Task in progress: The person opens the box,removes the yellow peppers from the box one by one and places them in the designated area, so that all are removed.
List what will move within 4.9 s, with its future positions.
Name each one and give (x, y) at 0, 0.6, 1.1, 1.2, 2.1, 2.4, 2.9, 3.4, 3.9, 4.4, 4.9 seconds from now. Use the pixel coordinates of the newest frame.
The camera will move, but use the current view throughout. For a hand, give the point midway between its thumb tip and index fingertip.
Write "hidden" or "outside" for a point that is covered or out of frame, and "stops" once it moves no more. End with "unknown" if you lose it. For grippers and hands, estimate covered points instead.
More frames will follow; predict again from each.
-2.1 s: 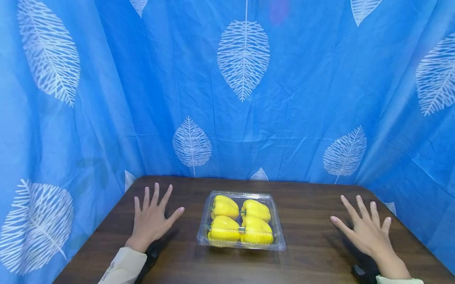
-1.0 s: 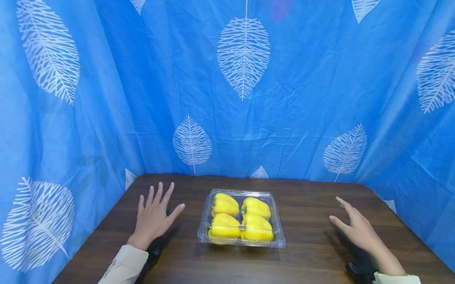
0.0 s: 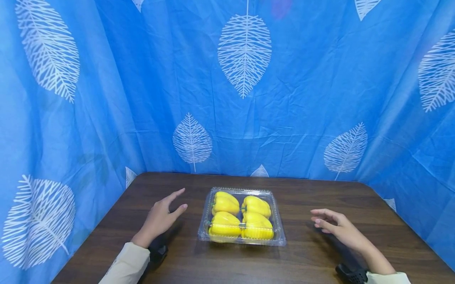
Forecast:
left hand: (186, 199) (191, 201) (195, 202) (196, 203) (204, 213) (205, 220) (206, 224) (203, 226) (206, 228) (203, 225) (205, 224)
right hand: (316, 218) (307, 221) (298, 225) (296, 226) (290, 235) (287, 240) (285, 241) (284, 240) (284, 239) (284, 239) (282, 235)

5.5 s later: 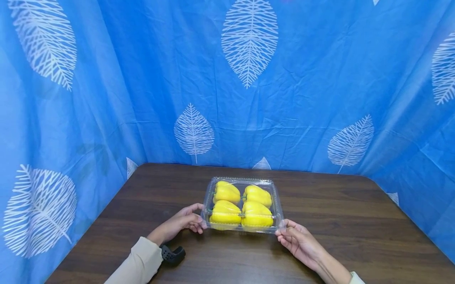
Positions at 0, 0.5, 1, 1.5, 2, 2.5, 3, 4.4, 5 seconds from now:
left hand: (207, 215) (206, 214) (205, 210) (209, 216) (208, 219) (208, 221) (206, 222) (204, 227) (204, 228)
right hand: (283, 230) (284, 219) (282, 219) (284, 212) (286, 196) (286, 182) (288, 172) (284, 171) (282, 178)

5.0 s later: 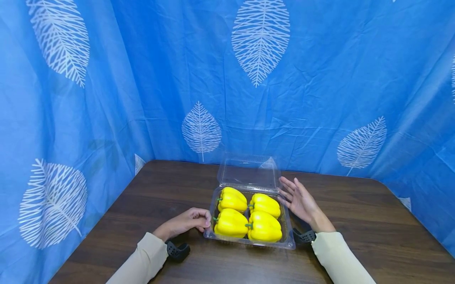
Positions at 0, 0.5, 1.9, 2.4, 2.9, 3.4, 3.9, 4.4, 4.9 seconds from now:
left hand: (210, 226) (209, 228) (215, 208) stops
right hand: (290, 178) (289, 182) (286, 201) (281, 212) (275, 222) (271, 229) (270, 231) (271, 229) (272, 226)

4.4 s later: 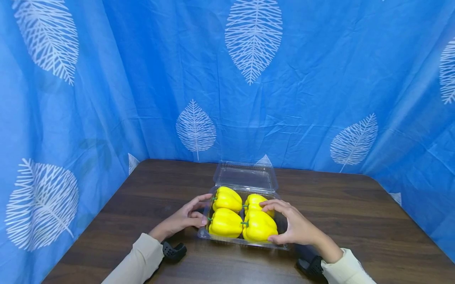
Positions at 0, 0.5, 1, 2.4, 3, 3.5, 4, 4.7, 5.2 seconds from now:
yellow bell pepper: (260, 226) (261, 225) (262, 223) (269, 208) (279, 198) (287, 194) (296, 191) (300, 196) (297, 200)
right hand: (265, 226) (267, 223) (268, 220) (276, 206) (285, 197) (295, 193) (305, 190) (309, 192) (304, 198)

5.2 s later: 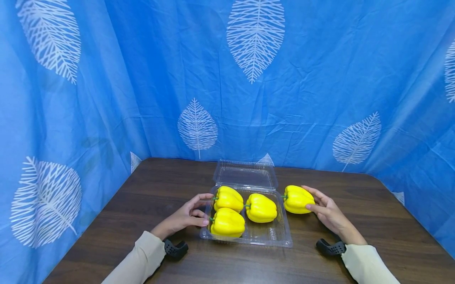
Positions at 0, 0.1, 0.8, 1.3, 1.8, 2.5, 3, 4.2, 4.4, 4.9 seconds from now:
right hand: (306, 197) (305, 198) (303, 200) (303, 199) (304, 197) (306, 190) (303, 188) (284, 196) (280, 199) (273, 203)

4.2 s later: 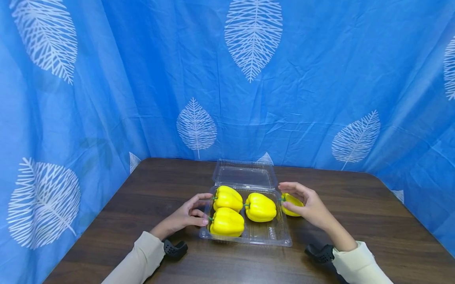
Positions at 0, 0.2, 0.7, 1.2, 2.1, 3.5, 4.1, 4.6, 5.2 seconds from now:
yellow bell pepper: (261, 207) (261, 207) (261, 207) (261, 207) (260, 209) (261, 208) (264, 203) (272, 196) (284, 190)
right hand: (283, 195) (279, 198) (272, 202) (266, 206) (264, 209) (264, 207) (269, 201) (279, 193) (289, 186)

